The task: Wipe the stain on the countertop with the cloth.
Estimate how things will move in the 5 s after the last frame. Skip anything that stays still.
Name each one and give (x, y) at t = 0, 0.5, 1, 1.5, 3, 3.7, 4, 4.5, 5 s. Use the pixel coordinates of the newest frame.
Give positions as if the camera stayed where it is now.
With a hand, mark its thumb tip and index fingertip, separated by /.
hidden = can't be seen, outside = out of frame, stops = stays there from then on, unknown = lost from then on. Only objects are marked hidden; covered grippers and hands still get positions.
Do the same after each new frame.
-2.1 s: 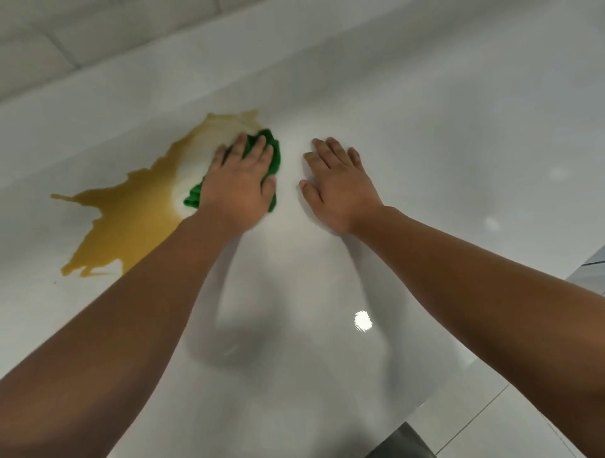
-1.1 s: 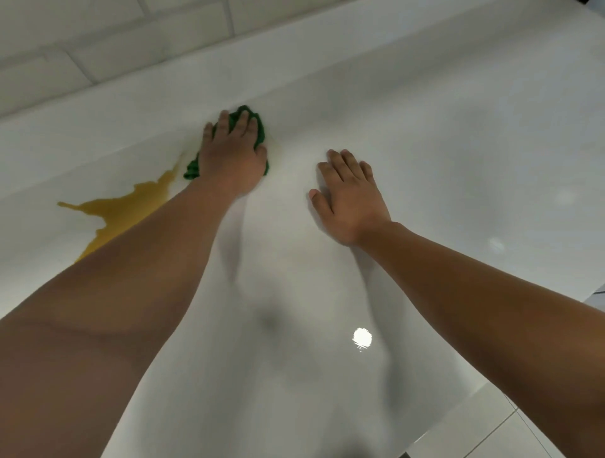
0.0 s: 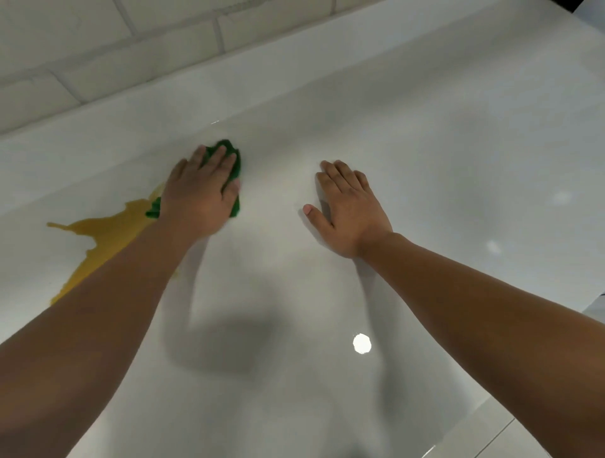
green cloth: (204, 183) (254, 194) (270, 169) (264, 135) (348, 135) (342, 161) (296, 229) (164, 279) (87, 345)
left hand: (235, 179)/(230, 157) (281, 200)/(286, 177) (299, 171)/(299, 149) (291, 131)/(286, 112) (379, 132)/(370, 110) (373, 159)/(364, 137) (326, 230)/(324, 206) (194, 271)/(197, 248) (122, 324)/(127, 299)
right hand: (309, 203)/(323, 172) (308, 204)/(324, 171) (308, 205)/(325, 172) (342, 198)/(359, 166) (434, 206)/(437, 176) (432, 194)/(438, 173) (381, 206)/(384, 182) (262, 259)/(273, 226) (251, 261)/(269, 230)

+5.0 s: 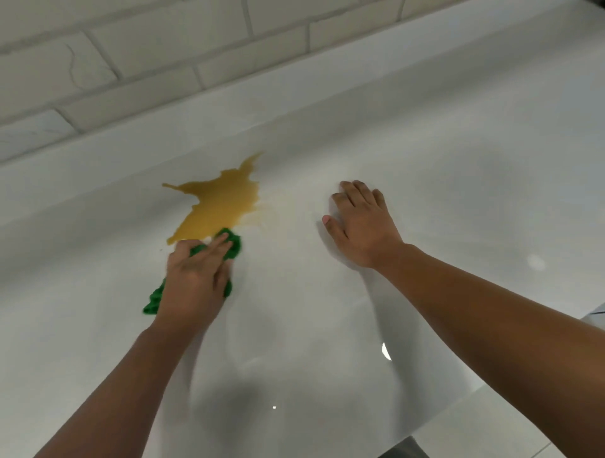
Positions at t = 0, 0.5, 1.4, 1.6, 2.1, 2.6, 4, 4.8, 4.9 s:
green cloth: (199, 271) (238, 218) (212, 231) (233, 196) (215, 227) (289, 240) (262, 185) (313, 204) (284, 196)
left hand: (225, 258)/(226, 241) (263, 209)/(257, 195) (240, 226)/(237, 207) (257, 186)/(251, 166) (244, 222)/(240, 200) (308, 224)/(319, 211) (276, 194)/(275, 178) (318, 225)/(324, 205) (289, 216)/(294, 196)
right hand: (328, 216)/(337, 198) (314, 219)/(324, 197) (326, 218)/(329, 200) (328, 218)/(333, 199) (341, 216)/(342, 199) (356, 215)/(352, 195) (345, 196)/(346, 182) (373, 205)/(370, 186) (372, 205)/(370, 187)

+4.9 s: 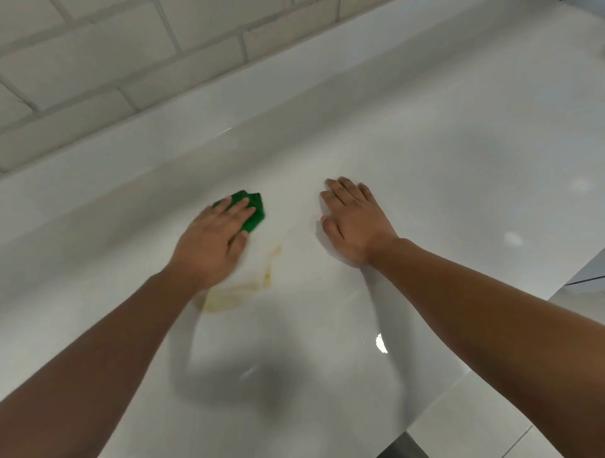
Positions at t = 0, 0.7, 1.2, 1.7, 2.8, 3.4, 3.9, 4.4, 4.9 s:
green cloth: (237, 213) (231, 226) (214, 282) (204, 299) (176, 167) (254, 186) (264, 135) (255, 131) (128, 192)
left hand: (244, 235)/(249, 212) (241, 239)/(245, 220) (220, 303)/(228, 276) (206, 322)/(219, 294) (191, 169)/(185, 156) (260, 200)/(261, 182) (276, 137)/(270, 121) (267, 137)/(261, 121) (139, 199)/(131, 182)
right hand: (326, 215)/(325, 195) (323, 245)/(322, 220) (309, 272)/(307, 241) (291, 272)/(292, 241) (293, 200)/(297, 178) (336, 200)/(338, 177) (332, 194)/(333, 176) (313, 185)/(316, 167) (297, 207)/(301, 188)

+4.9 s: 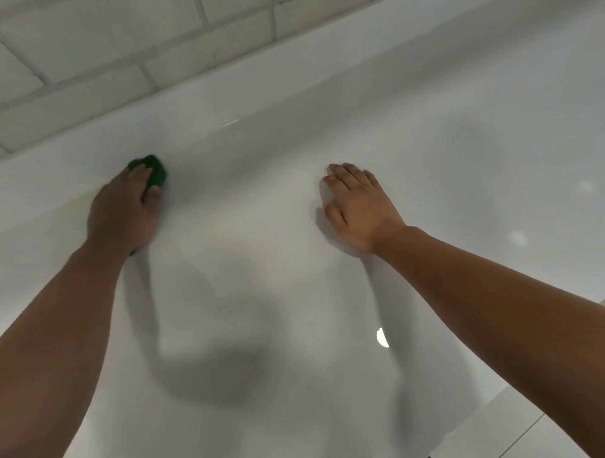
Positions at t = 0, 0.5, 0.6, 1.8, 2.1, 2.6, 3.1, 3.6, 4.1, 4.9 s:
green cloth: (144, 179) (206, 238) (164, 230) (174, 183) (116, 192) (214, 202) (246, 199) (268, 176) (247, 155) (339, 150)
left hand: (155, 187)/(146, 168) (215, 256)/(218, 231) (171, 246)/(170, 223) (185, 189)/(181, 171) (131, 194)/(119, 183) (224, 218)/(227, 196) (258, 216)/(259, 197) (285, 183)/(280, 164) (261, 162)/(253, 147) (354, 160)/(349, 142)
right hand: (328, 202)/(329, 181) (319, 238)/(322, 211) (316, 241)/(319, 212) (300, 228)/(305, 197) (304, 223)/(308, 192) (305, 216)/(308, 188) (314, 215)/(316, 185) (357, 216)/(360, 183) (374, 219)/(378, 184) (411, 212)/(408, 174)

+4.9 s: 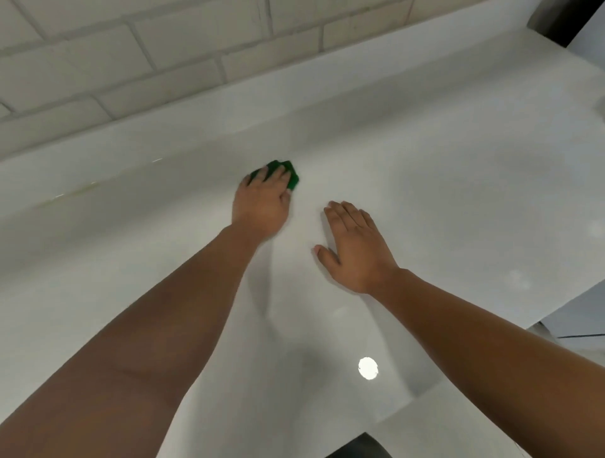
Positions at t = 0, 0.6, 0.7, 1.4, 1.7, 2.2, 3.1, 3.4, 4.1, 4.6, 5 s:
green cloth: (274, 180) (188, 271) (203, 307) outside outside outside (119, 183) (179, 172) (47, 222) (61, 201) (72, 198)
left hand: (285, 190)/(286, 173) (202, 283)/(204, 259) (210, 329)/(219, 298) outside outside outside (126, 188)/(128, 172) (181, 177)/(190, 165) (60, 226)/(45, 211) (70, 202)/(60, 208) (80, 202)/(76, 202)
right hand: (320, 244)/(330, 208) (274, 316)/(278, 272) (253, 338)/(259, 291) (119, 450)/(154, 382) (77, 449)/(113, 384) (64, 388)/(103, 332) (156, 229)/(168, 208) (191, 216)/(200, 198) (136, 220)/(146, 208) (145, 224)/(158, 213) (146, 231)/(163, 213)

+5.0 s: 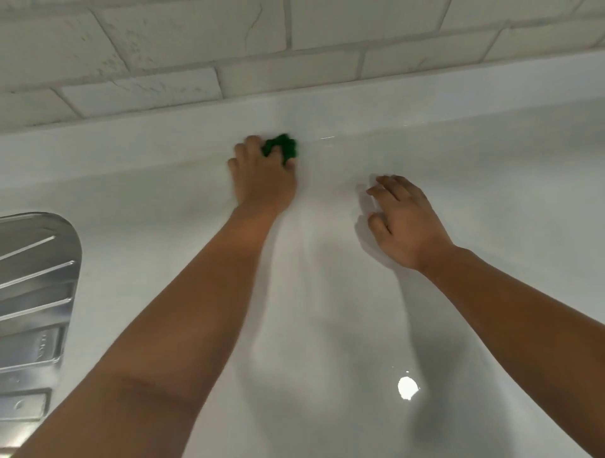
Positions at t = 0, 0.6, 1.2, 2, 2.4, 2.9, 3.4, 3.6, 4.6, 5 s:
green cloth: (276, 154) (157, 168) (395, 174) (401, 204) (413, 248) (371, 237) (213, 178) (153, 187) (174, 212) (151, 188)
left hand: (287, 161)/(273, 159) (167, 171)/(147, 181) (400, 183)/(398, 169) (399, 216)/(399, 199) (423, 258)/(422, 241) (182, 257)/(183, 243) (120, 222)/(115, 212) (88, 219)/(93, 212) (79, 218)/(93, 204) (76, 222)/(86, 206)
right hand: (374, 212)/(373, 194) (408, 211)/(403, 192) (451, 227)/(446, 205) (475, 243)/(469, 215) (442, 225)/(435, 196) (346, 258)/(364, 219) (188, 198)/(198, 166) (135, 207)/(140, 178) (178, 223)/(152, 212) (144, 210)/(126, 185)

